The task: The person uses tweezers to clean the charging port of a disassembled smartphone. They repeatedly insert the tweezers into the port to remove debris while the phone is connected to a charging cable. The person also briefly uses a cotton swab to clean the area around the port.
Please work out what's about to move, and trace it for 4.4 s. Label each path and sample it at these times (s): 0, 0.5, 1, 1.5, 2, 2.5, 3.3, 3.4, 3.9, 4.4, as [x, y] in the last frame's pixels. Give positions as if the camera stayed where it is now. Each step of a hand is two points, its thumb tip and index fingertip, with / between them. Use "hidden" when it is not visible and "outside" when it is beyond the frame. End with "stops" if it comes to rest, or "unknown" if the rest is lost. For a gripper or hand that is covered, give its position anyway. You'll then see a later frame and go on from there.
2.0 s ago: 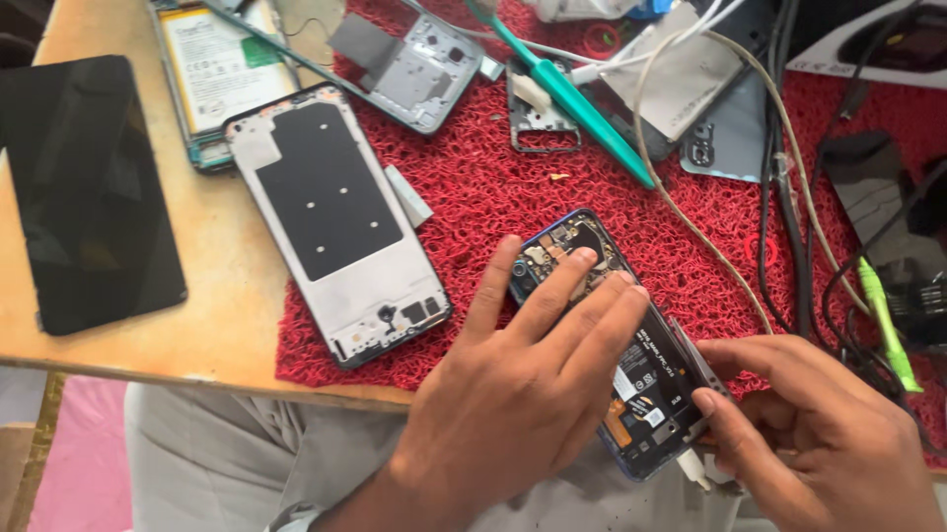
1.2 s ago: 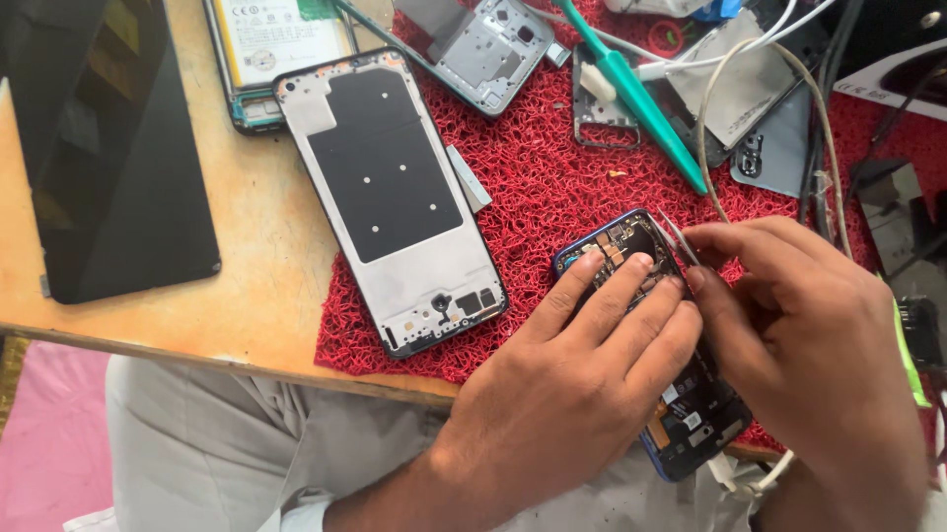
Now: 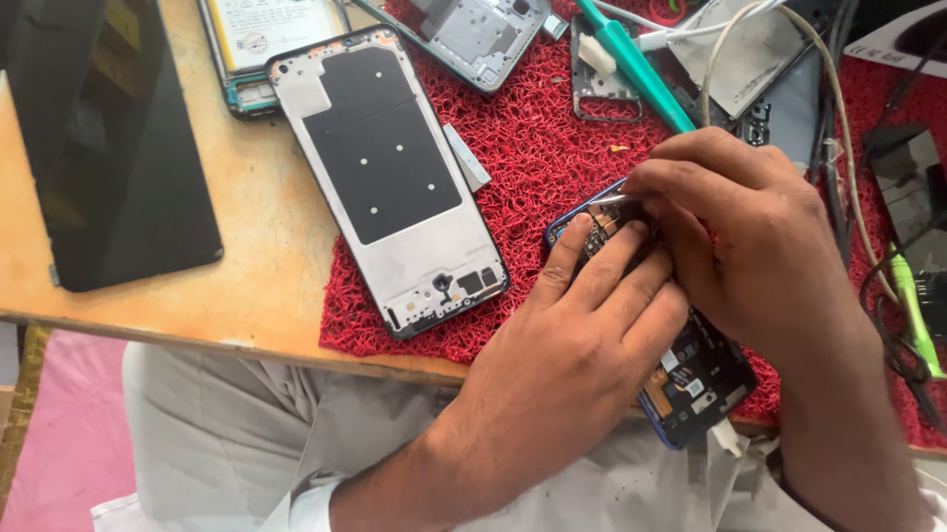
metal tweezers: [621, 198] [649, 187] [618, 200] [627, 196] [623, 198] [631, 199] [713, 250] [764, 309] [780, 407] [761, 418]
left hand: [644, 339]/[662, 287] [643, 347]/[561, 250] [634, 339]/[590, 259] [635, 342]/[598, 267] [631, 341]/[598, 265] [638, 343]/[606, 262] [642, 345]/[555, 241] [647, 343]/[554, 230] [701, 426]/[693, 337] [695, 480]/[730, 400]
right hand: [657, 198]/[638, 178] [681, 187]/[657, 171] [649, 205]/[633, 187] [649, 198]/[628, 183] [651, 202]/[627, 190] [644, 201]/[624, 180] [727, 251]/[721, 228] [745, 307]/[755, 277] [770, 433]/[783, 394] [753, 439]/[757, 412]

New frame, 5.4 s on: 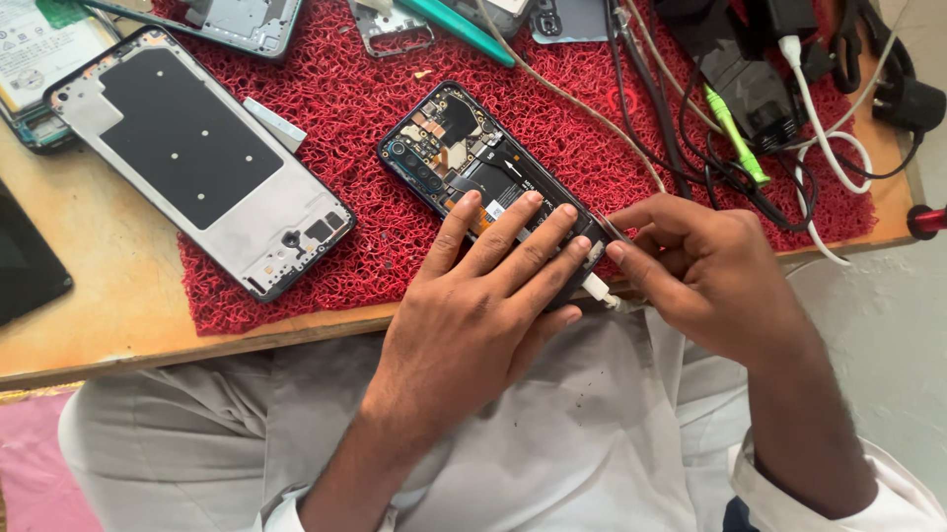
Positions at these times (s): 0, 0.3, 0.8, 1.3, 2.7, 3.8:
metal tweezers: [621, 239] [679, 236] [655, 249] [644, 257] [637, 261] [622, 257]
left hand: [578, 313]/[579, 240] [577, 307]/[576, 237] [573, 297]/[570, 237] [573, 286]/[567, 235] [538, 282]/[551, 243] [540, 280]/[552, 239]
right hand: [617, 252]/[609, 231] [664, 250]/[652, 215] [661, 261]/[635, 235] [664, 272]/[629, 245] [661, 276]/[610, 259] [636, 273]/[609, 238]

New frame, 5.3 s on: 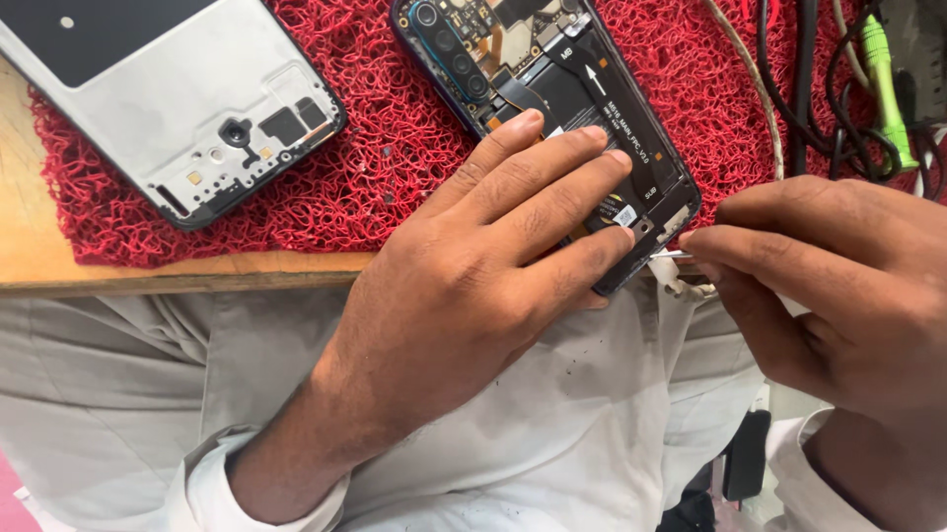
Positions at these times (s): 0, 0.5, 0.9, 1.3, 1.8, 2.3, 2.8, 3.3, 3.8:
metal tweezers: [684, 254] [689, 250] [700, 239] [714, 233] [718, 255] [703, 244] [713, 254] [735, 271] [744, 259]
right hand: [708, 250]/[694, 231] [708, 249]/[703, 225] [720, 232]/[712, 211] [728, 234]/[734, 210] [705, 263]/[718, 230] [720, 241]/[721, 225] [729, 246]/[722, 229] [714, 269]/[710, 236] [727, 249]/[735, 226]

